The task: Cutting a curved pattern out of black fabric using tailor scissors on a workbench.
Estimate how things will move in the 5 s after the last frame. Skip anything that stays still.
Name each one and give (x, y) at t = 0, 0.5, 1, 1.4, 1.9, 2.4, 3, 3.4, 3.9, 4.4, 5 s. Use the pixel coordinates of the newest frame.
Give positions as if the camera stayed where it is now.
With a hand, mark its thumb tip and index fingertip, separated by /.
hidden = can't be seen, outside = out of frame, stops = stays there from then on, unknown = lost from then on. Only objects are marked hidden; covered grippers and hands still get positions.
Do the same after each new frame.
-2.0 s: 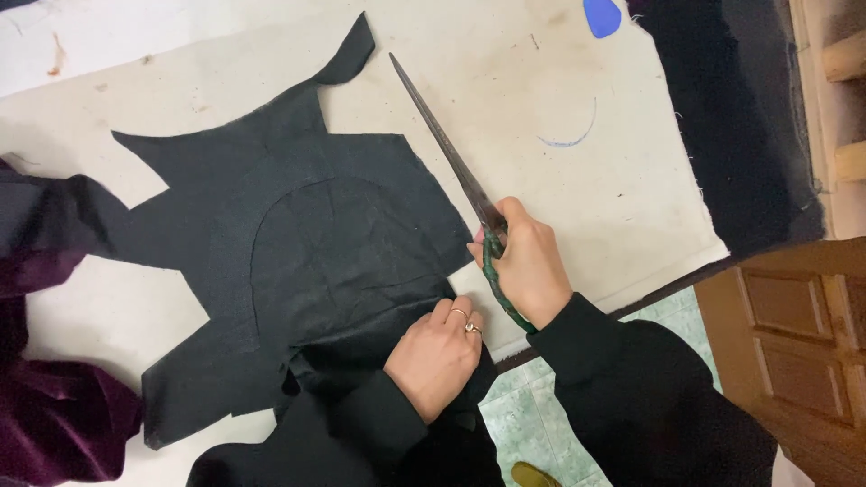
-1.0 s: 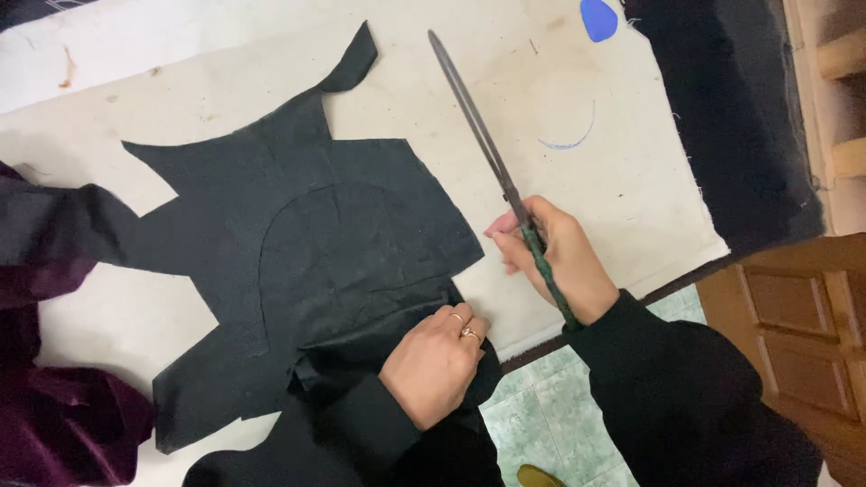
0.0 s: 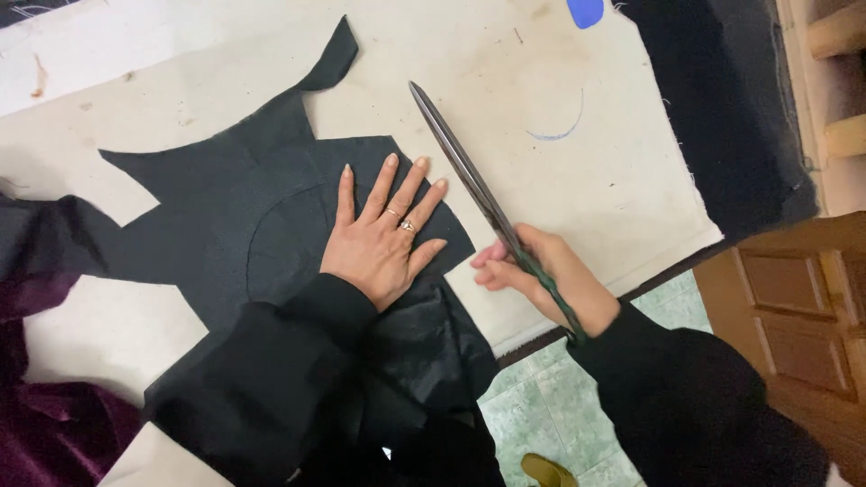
large tailor scissors with green handles: (498, 223) (567, 296) (566, 350) (566, 362) (562, 367) (545, 373) (523, 372) (517, 378) stops
left hand: (440, 237)/(448, 180) (459, 268)/(447, 178) unknown
right hand: (486, 264)/(489, 261) (562, 323)/(570, 335) (566, 381)/(593, 395) (569, 391)/(581, 403) (566, 396)/(591, 415) (551, 410)/(534, 376) (529, 408)/(512, 375) (512, 403)/(521, 428) (508, 411)/(480, 386) (504, 410)/(478, 369) (504, 409)/(483, 367)

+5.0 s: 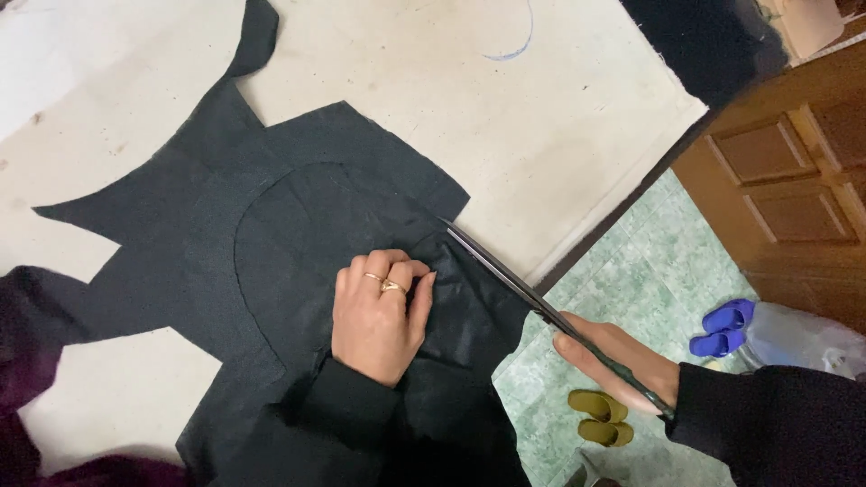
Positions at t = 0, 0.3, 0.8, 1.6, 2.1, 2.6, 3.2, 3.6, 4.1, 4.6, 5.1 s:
large tailor scissors with green handles: (551, 315) (549, 315) (544, 307) (537, 298) (531, 288) (530, 280) (524, 272) (513, 262) (510, 255) (505, 244) (498, 233)
right hand: (553, 344)/(517, 313) (551, 344)/(519, 324) (545, 339)/(519, 301) (538, 329)/(498, 299) (541, 324)/(518, 283) (533, 308)/(499, 287) (531, 297)/(510, 267) (517, 287)/(491, 258) (518, 278)/(484, 256) (506, 266)/(470, 269) (500, 253)/(460, 234)

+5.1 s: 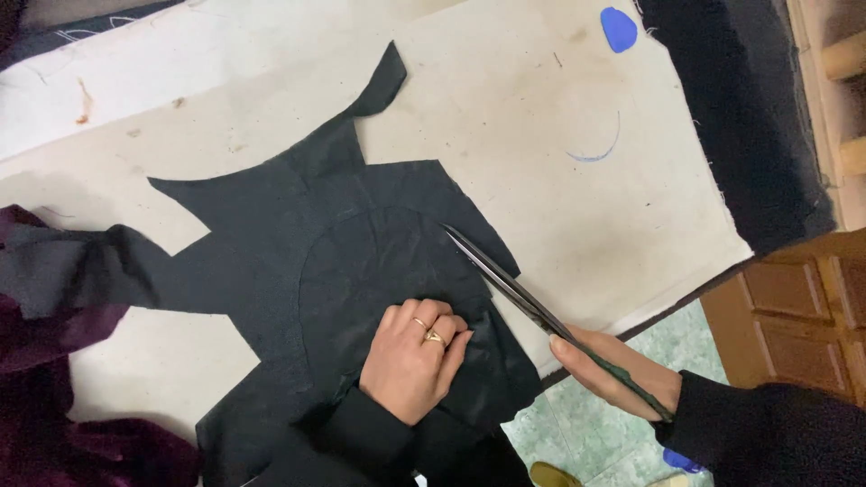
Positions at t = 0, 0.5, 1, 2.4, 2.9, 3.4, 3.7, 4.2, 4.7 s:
large tailor scissors with green handles: (549, 321) (551, 320) (548, 301) (547, 268) (545, 256) (543, 252) (538, 246) (539, 241) (537, 226)
left hand: (469, 333)/(460, 331) (467, 333)/(458, 333) (466, 332)/(459, 329) (443, 303)/(436, 291) (444, 302)/(438, 292) (445, 302)/(438, 284) stops
right hand: (550, 342)/(511, 307) (551, 346)/(514, 309) (546, 326)/(509, 294) (556, 288)/(539, 309) (556, 275)/(569, 298) (556, 267)/(518, 272) (549, 264)/(580, 283) (549, 261)/(579, 276) (554, 239)/(540, 263)

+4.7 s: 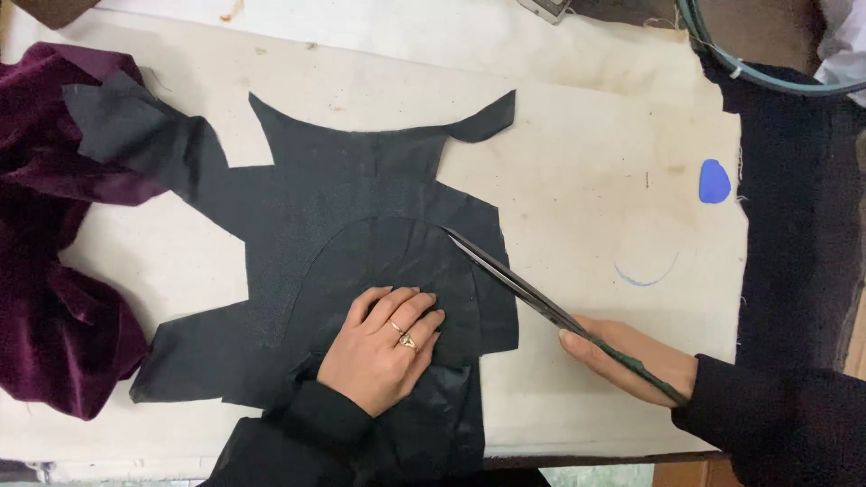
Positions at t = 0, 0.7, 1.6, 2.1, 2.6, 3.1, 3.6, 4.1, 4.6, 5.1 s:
large tailor scissors with green handles: (556, 314) (559, 302) (556, 276) (553, 267) (550, 255) (548, 248) (546, 239) (540, 232) (529, 221) (516, 209)
left hand: (438, 335)/(443, 312) (438, 332)/(441, 312) (436, 334)/(439, 314) (433, 331)/(439, 312) (427, 342)/(423, 317) (424, 344)/(418, 309) stops
right hand: (567, 335)/(540, 348) (567, 321)/(599, 341) (569, 299)/(596, 317) (566, 291)/(599, 302) (560, 275)/(591, 290) (561, 266)/(592, 275) (558, 256)/(581, 271) (550, 248)/(585, 252) (541, 237)/(577, 236) (534, 224)/(566, 227)

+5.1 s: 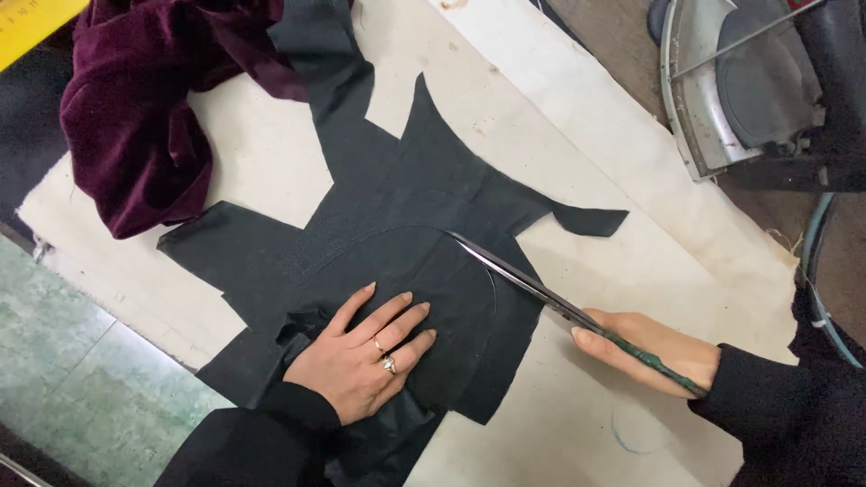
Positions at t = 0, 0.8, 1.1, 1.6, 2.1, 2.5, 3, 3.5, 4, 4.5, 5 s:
large tailor scissors with green handles: (568, 310) (568, 290) (574, 279) (574, 270) (567, 259) (576, 252) (566, 225) (558, 221) (557, 217) (553, 212) (549, 207)
right hand: (577, 334)/(600, 354) (576, 310)/(604, 330) (584, 301)/(620, 314) (586, 291)/(622, 300) (578, 282)/(617, 285) (588, 270)/(615, 280) (580, 244)/(615, 248) (571, 239)/(612, 232) (570, 234)/(612, 227) (565, 230)/(605, 227) (564, 226)/(596, 222)

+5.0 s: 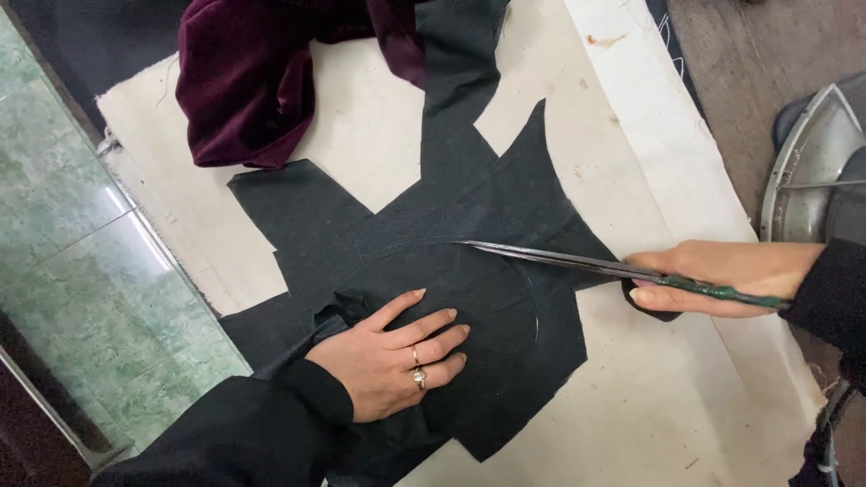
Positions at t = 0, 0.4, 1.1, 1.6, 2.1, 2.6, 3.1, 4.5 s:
large tailor scissors with green handles: (624, 271) (613, 260) (608, 249) (598, 238) (587, 230) (576, 227) (567, 223) (541, 226)
right hand: (634, 296)/(667, 302) (621, 287)/(658, 288) (620, 273)/(651, 280) (609, 265)/(639, 264) (600, 260)/(626, 259) (591, 255)/(623, 247) (582, 249)/(624, 239) (555, 251)/(602, 238)

